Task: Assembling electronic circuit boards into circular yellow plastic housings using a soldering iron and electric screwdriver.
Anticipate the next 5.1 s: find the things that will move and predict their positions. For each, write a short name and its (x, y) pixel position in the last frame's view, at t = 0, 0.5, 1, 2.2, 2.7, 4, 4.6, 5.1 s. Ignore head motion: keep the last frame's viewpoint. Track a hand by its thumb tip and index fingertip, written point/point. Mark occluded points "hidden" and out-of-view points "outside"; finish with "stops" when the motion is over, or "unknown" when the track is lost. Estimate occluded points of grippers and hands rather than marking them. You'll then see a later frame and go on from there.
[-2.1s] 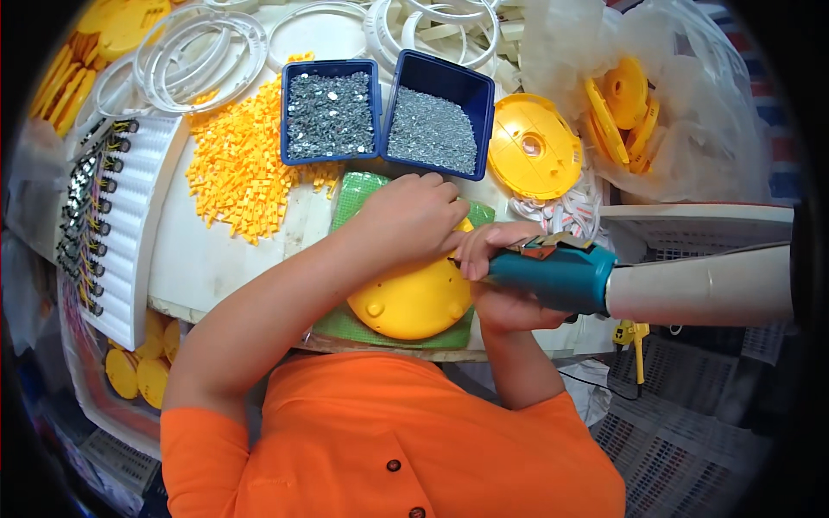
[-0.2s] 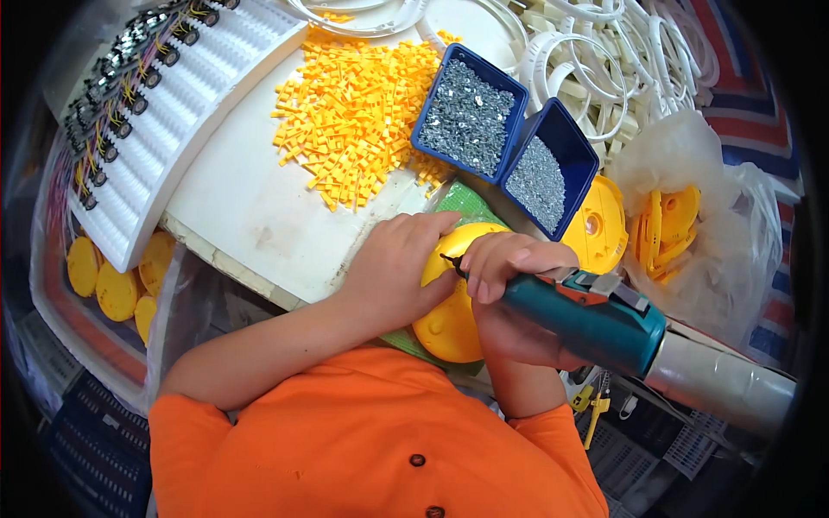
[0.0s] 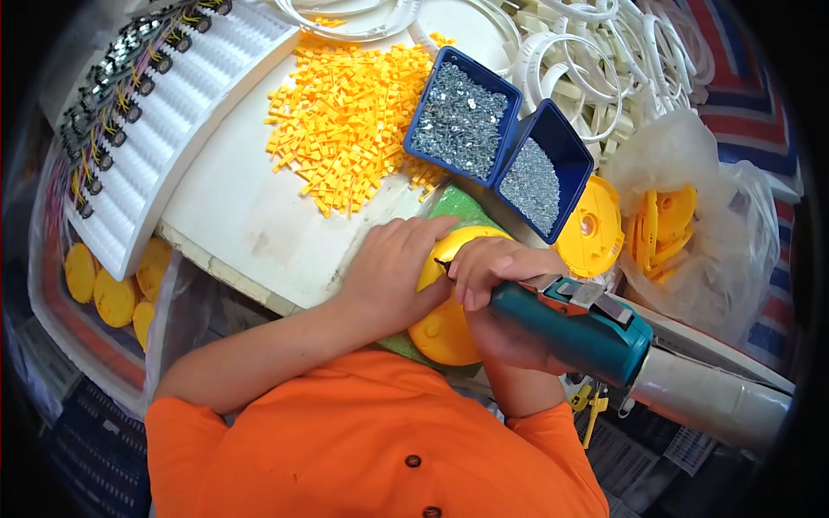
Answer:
teal electric screwdriver: (567, 326) (614, 265) (650, 317) (620, 376) (598, 367) (555, 456) (553, 453) (558, 392)
left hand: (446, 278)/(454, 223) (485, 255)/(492, 216) (475, 258)/(481, 225) (501, 329)/(508, 302) (497, 333)/(504, 303) (409, 333)/(453, 312) (415, 336)/(451, 313) (407, 329)/(430, 308)
right hand: (598, 352)/(505, 256) (642, 308)/(584, 211) (663, 344)/(632, 231) (617, 402)/(603, 322) (600, 393)/(585, 311) (566, 446)/(528, 391) (561, 460)/(523, 393) (574, 405)/(521, 318)

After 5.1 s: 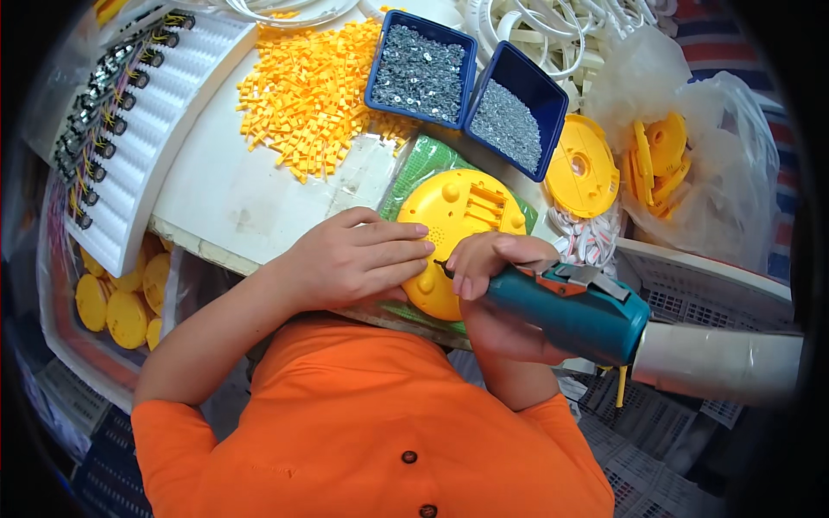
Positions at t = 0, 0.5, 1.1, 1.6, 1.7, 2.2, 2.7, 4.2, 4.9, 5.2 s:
teal electric screwdriver: (563, 308) (631, 296) (667, 224) (677, 167) stops
assembled round yellow toy base: (460, 242) (461, 245) (478, 245) (508, 264) (504, 263) (435, 322) (480, 296) (443, 280) (143, 332) (156, 263)
left hand: (402, 288)/(421, 261) (413, 309)/(432, 267) (438, 316)/(480, 263) (471, 289)/(494, 216) (463, 287)/(487, 213) (371, 355)/(389, 357) (425, 330)/(450, 265) (402, 319)/(424, 242) (128, 345)/(138, 352) (140, 271)/(142, 279)
right hand: (590, 332)/(505, 234) (659, 340)/(594, 210) (671, 272)/(633, 179) (533, 306)/(540, 239) (527, 310)/(536, 239) (525, 313)/(485, 267) (535, 353)/(512, 273) (479, 321)/(501, 260) (324, 257)/(307, 233) (341, 260)/(306, 207)

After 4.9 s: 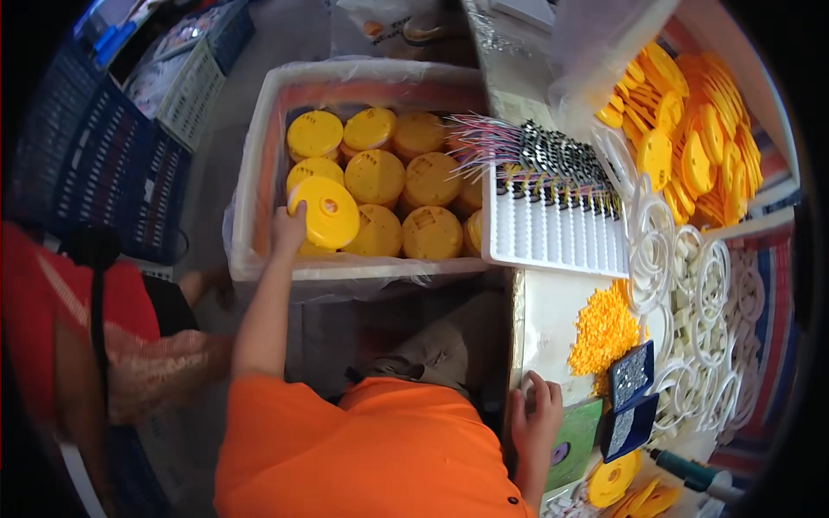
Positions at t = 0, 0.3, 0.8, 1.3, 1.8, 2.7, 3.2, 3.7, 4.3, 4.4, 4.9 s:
assembled round yellow toy base: (324, 214) (398, 220) (483, 187) hidden hidden hidden hidden hidden hidden hidden hidden
round yellow housing shell: hidden hidden hidden hidden hidden (579, 416) (546, 446) (551, 452) stops
left hand: (309, 198)/(295, 206) (388, 204)/(371, 202) (473, 202)/(470, 205) (403, 130)/(407, 122) (645, 164)/(639, 147) (558, 379)/(565, 386) (583, 412)/(605, 410) (546, 421)/(566, 414) (545, 424)/(563, 419) (545, 425)/(564, 420) (548, 420)/(570, 414)
right hand: (523, 395)/(534, 377) (516, 403)/(545, 367) (502, 406)/(543, 365) (503, 386)/(542, 360) (519, 372)/(528, 362) (597, 450)/(597, 415) (517, 485)/(501, 475) (639, 445)/(637, 443) (673, 354)/(671, 352) (681, 354)/(680, 349) (652, 458)/(656, 454)

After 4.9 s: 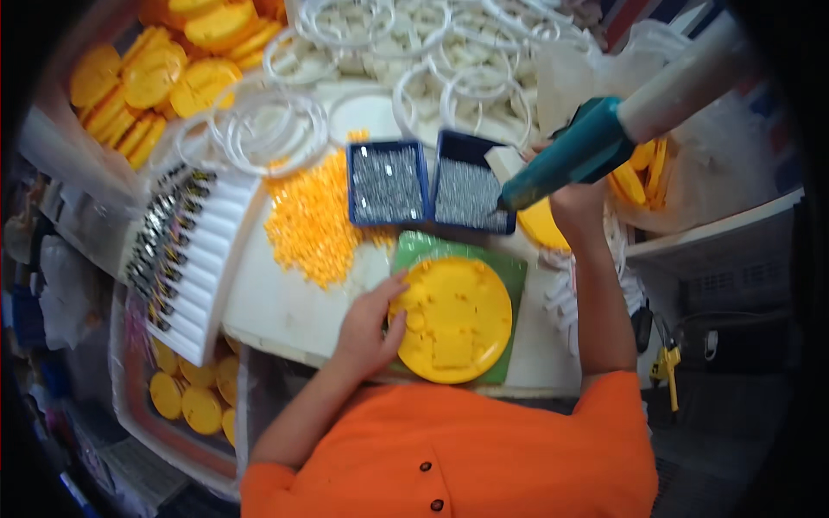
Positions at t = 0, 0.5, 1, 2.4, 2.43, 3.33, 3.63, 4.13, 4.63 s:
white plastic gearbox: (505, 164) (455, 314) stops
left hand: (400, 315)/(403, 287) (442, 341)/(448, 283) (439, 335)/(455, 292) (467, 184)/(463, 176) (467, 184)/(462, 176) (449, 302)/(443, 298) (447, 304)/(443, 298) (473, 207)/(469, 202) (445, 249)/(440, 242)
right hand: (535, 160)/(533, 151) (470, 323)/(471, 316) (476, 309)/(475, 306) (496, 296)/(493, 290) (491, 300)/(488, 294) (503, 220)/(505, 210) (496, 204)/(500, 201) (534, 248)/(539, 248) (477, 331)/(481, 328)

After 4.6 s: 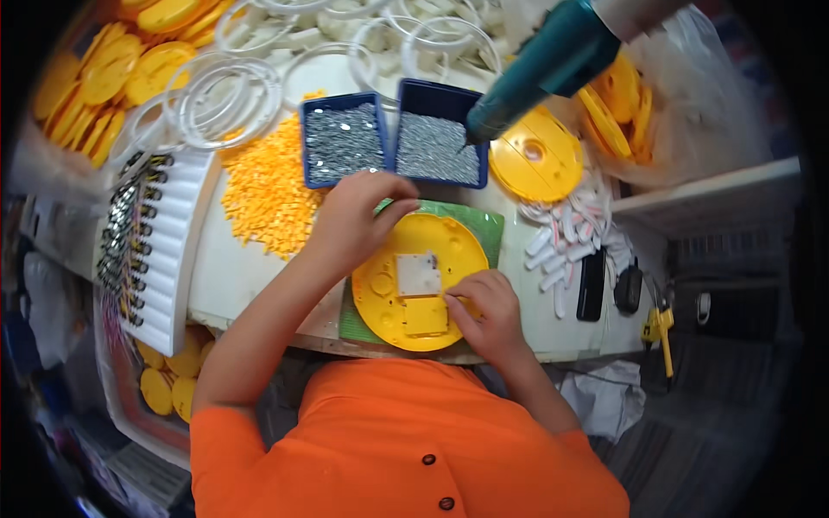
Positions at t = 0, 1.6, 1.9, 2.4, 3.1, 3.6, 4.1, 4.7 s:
teal electric screwdriver: (541, 71) (541, 71) (558, 113) (548, 294) (538, 319) (562, 250) (536, 245) (515, 248)
left hand: (410, 207)/(404, 200) (404, 310)/(402, 292) (432, 304)/(437, 247) (441, 308)/(440, 240) (441, 304)/(442, 243) (403, 332)/(413, 280) (399, 343)/(407, 299) (402, 339)/(409, 298)
right hand: (453, 296)/(457, 291) (509, 209)/(530, 169) (614, 166)/(501, 94) (586, 304)/(483, 243) (516, 316)/(458, 282) (605, 272)/(486, 190) (575, 255)/(462, 203) (559, 258)/(426, 205)

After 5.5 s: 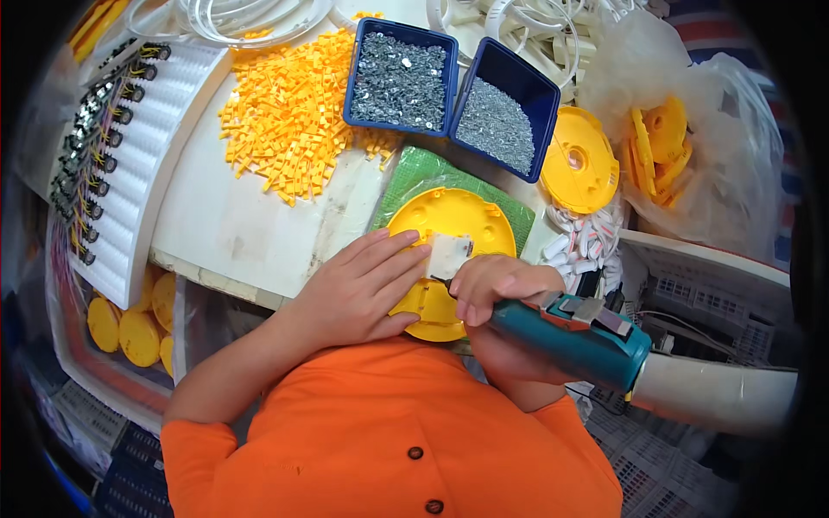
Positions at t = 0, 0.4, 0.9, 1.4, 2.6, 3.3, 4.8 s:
teal electric screwdriver: (567, 337) (577, 325) (657, 222) (657, 222) (657, 222) (657, 222) (586, 256)
small speaker wired to circuit board: hidden hidden hidden (85, 164) (422, 266) (408, 256) hidden
left hand: (411, 316)/(421, 263) (406, 317)/(417, 265) (239, 204)/(232, 173) (90, 151)/(82, 147) (372, 231)/(375, 206) (398, 99)/(396, 81) (431, 266)/(435, 256)
right hand: (550, 329)/(513, 282) (588, 344)/(521, 273) (557, 240)/(551, 208) (502, 251)/(500, 226) (417, 287)/(423, 260) (418, 269)/(426, 251) (633, 301)/(553, 228)

